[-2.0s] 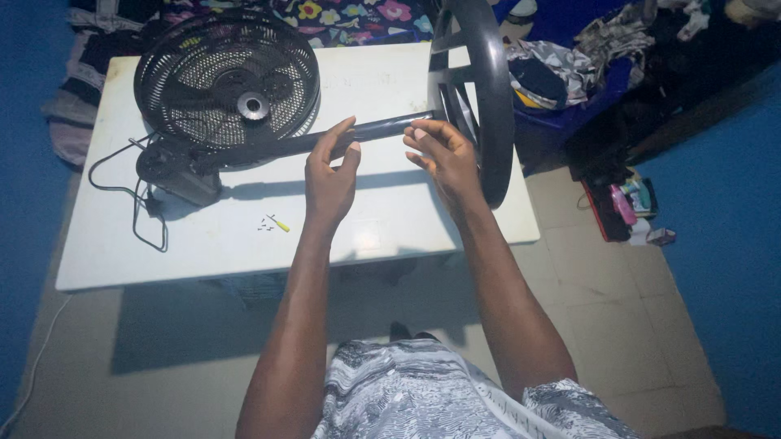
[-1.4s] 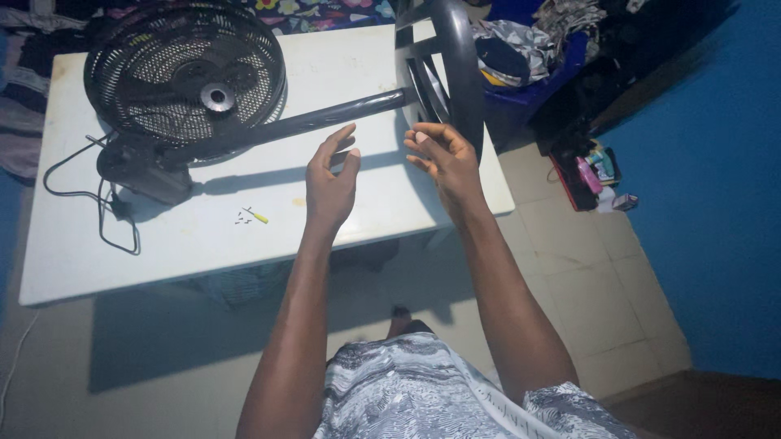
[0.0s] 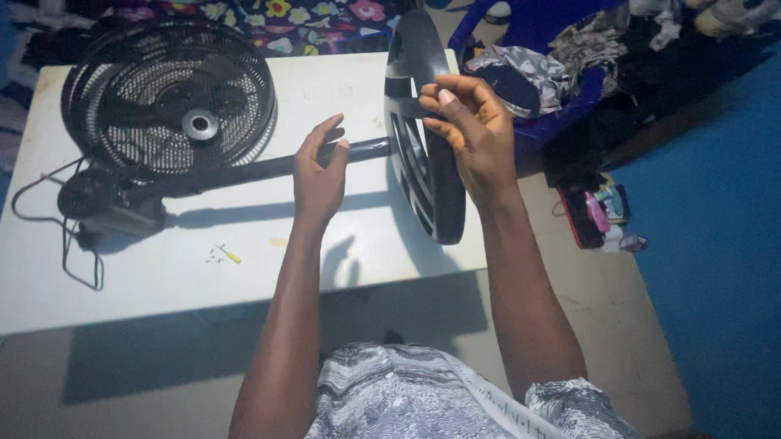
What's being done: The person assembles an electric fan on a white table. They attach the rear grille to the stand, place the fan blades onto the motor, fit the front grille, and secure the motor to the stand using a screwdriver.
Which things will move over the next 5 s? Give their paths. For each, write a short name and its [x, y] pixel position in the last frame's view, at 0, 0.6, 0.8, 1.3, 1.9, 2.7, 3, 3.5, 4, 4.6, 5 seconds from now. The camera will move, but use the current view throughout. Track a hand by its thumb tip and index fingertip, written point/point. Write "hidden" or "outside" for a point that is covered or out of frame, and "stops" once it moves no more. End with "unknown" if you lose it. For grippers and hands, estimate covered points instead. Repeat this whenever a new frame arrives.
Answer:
round black slotted fan base: [422, 134] [422, 134] [422, 134] [422, 134] [422, 134] [429, 119] [432, 119] [430, 125] [418, 111] [416, 108] [432, 120]
black fan stand pole with motor: [220, 177] [220, 177] [220, 177] [220, 177] [203, 176] [203, 175] [204, 175] [205, 178] [207, 178] [218, 180] [218, 179]
left hand: [345, 145]/[342, 117] [342, 136]/[343, 114] [342, 145]/[339, 125] [345, 158]/[341, 140] [353, 162]/[352, 146] [346, 169]/[345, 151] [351, 172]/[343, 155] [337, 166]/[345, 164] [340, 168]/[345, 162] [355, 174]/[343, 160] [352, 173]/[345, 159]
right hand: [447, 97]/[438, 82] [407, 108]/[408, 100] [395, 112]/[397, 105] [372, 121]/[385, 108] [353, 136]/[381, 108] [395, 125]/[398, 109] [398, 119]/[400, 114] [396, 121]/[398, 118] [368, 138]/[374, 114] [357, 146]/[376, 128] [387, 129]/[403, 101]

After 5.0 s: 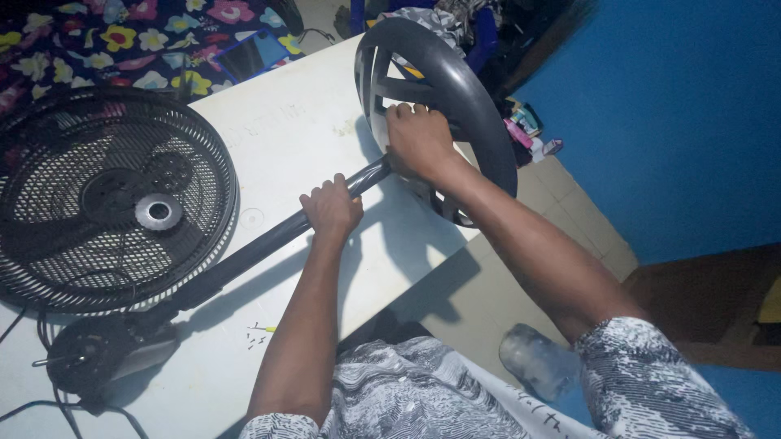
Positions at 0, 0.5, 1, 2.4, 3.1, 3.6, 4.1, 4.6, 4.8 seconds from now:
round black slotted fan base: [434, 122] [424, 128] [424, 132] [413, 121] [413, 119] [415, 121] [420, 121] [420, 123] [429, 125]
black fan stand pole with motor: [225, 271] [211, 278] [212, 278] [200, 272] [201, 273] [199, 276] stops
left hand: [358, 200]/[342, 188] [356, 199]/[353, 178] [358, 192]/[354, 178] [347, 185]/[350, 176] [349, 186]/[350, 175] [349, 187]/[350, 178] [348, 188]/[350, 179] stops
right hand: [391, 147]/[397, 112] [390, 152]/[385, 126] [387, 161]/[391, 129] [393, 157]/[395, 135] [392, 164]/[405, 138] [400, 173]/[413, 151] [409, 183]/[420, 177] [406, 177]/[427, 160] [413, 174]/[434, 155]

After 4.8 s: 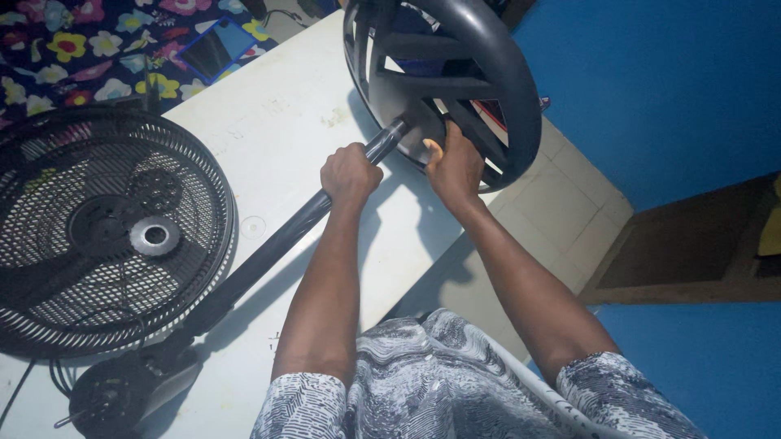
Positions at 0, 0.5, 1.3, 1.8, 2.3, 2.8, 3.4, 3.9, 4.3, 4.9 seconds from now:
round black slotted fan base: [441, 88] [450, 93] [451, 86] [450, 84] [455, 84] [459, 85] [458, 87] [456, 89] [460, 80] [453, 70]
black fan stand pole with motor: [238, 282] [240, 281] [243, 286] [247, 293] [249, 294] [244, 296] [274, 301] stops
left hand: [365, 171]/[365, 163] [363, 174]/[362, 166] [374, 184]/[362, 170] [370, 202]/[362, 186] [367, 212]/[360, 195] [364, 215]/[356, 200] [383, 170]/[362, 153] [397, 139]/[382, 120] [421, 85]/[375, 71] [454, 51]/outside
right hand: [430, 142]/[450, 120] [439, 148]/[458, 130] [443, 137]/[461, 110] [441, 127]/[460, 98] [442, 128]/[460, 98] [445, 130]/[464, 99] [443, 131]/[459, 105] [442, 133]/[455, 105] [445, 131]/[450, 101] [442, 124]/[442, 109]

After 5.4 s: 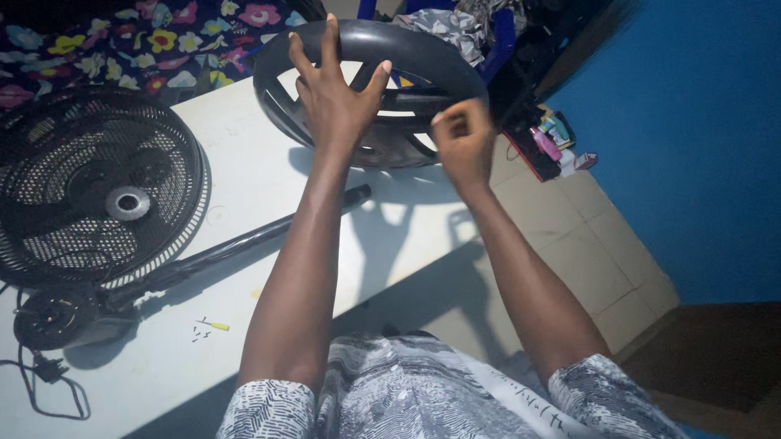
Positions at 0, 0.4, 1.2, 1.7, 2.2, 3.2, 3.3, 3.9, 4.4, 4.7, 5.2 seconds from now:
round black slotted fan base: [371, 94] [366, 103] [349, 128] [338, 122] [339, 122] [309, 146] stops
left hand: [386, 70]/[330, 17] [377, 58]/[319, 39] [322, 133]/[263, 114] [313, 179]/[276, 159] [286, 205]/[255, 178] [287, 168]/[276, 154] [289, 159]/[283, 147] [276, 139]/[287, 129] [300, 171]/[311, 153] [295, 163]/[295, 141] [299, 183]/[296, 174]
right hand: [436, 115]/[447, 113] [498, 91]/[474, 122] [455, 142]/[451, 147] [419, 165]/[426, 158] [403, 171]/[415, 162] [377, 179]/[384, 172] [353, 195]/[358, 187] [298, 192]/[286, 206] [314, 151]/[317, 139] [312, 211]/[308, 192] [362, 206]/[367, 216]

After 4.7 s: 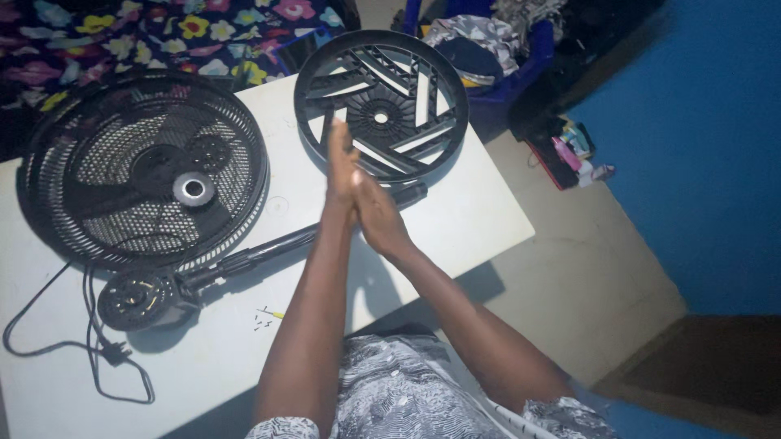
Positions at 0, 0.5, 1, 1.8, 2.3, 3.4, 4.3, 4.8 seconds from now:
round black slotted fan base: [381, 109] [381, 109] [381, 109] [387, 130] [370, 102] [317, 60] [280, 79] [220, 110]
left hand: [342, 133]/[337, 115] [339, 155]/[332, 149] [332, 191]/[327, 186] [321, 215]/[317, 208] [357, 201]/[328, 185] [323, 195]/[293, 164] [307, 190]/[270, 164] [270, 208]/[234, 184]
right hand: [356, 181]/[349, 164] [395, 185]/[398, 197] [419, 186]/[422, 199] [416, 194]/[412, 190] [413, 192]/[408, 184] [308, 147]/[307, 110] [395, 117]/[414, 98] [364, 137]/[365, 130]

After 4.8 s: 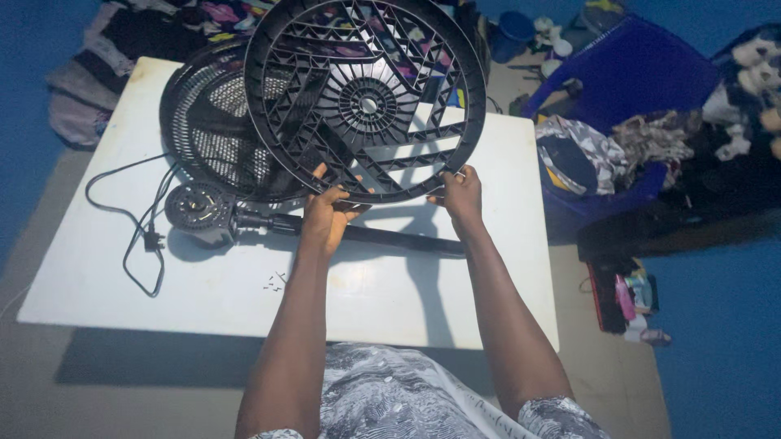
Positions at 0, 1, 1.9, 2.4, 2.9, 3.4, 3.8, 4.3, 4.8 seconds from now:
round black slotted fan base: [365, 99] [287, 85] [483, 178] [479, 182] [472, 185] stops
round silver blade cap: [306, 146] [306, 146] [306, 146] [306, 146] [306, 146] [306, 146] [306, 146] [254, 156] [243, 126]
left hand: [344, 192]/[325, 162] [294, 190]/[269, 163] [413, 235]/[394, 217] [402, 236]/[382, 221] [383, 229]/[364, 213] [310, 191]/[287, 165] [285, 182]/[259, 154] [267, 162]/[240, 128] [262, 155]/[234, 112]
right hand: [444, 174]/[447, 169] [380, 161]/[377, 156] [483, 249]/[481, 241] [471, 254]/[473, 245] [478, 247]/[491, 258] [385, 172]/[402, 161] [302, 174]/[329, 139] [292, 174]/[318, 141] [288, 144]/[306, 119]

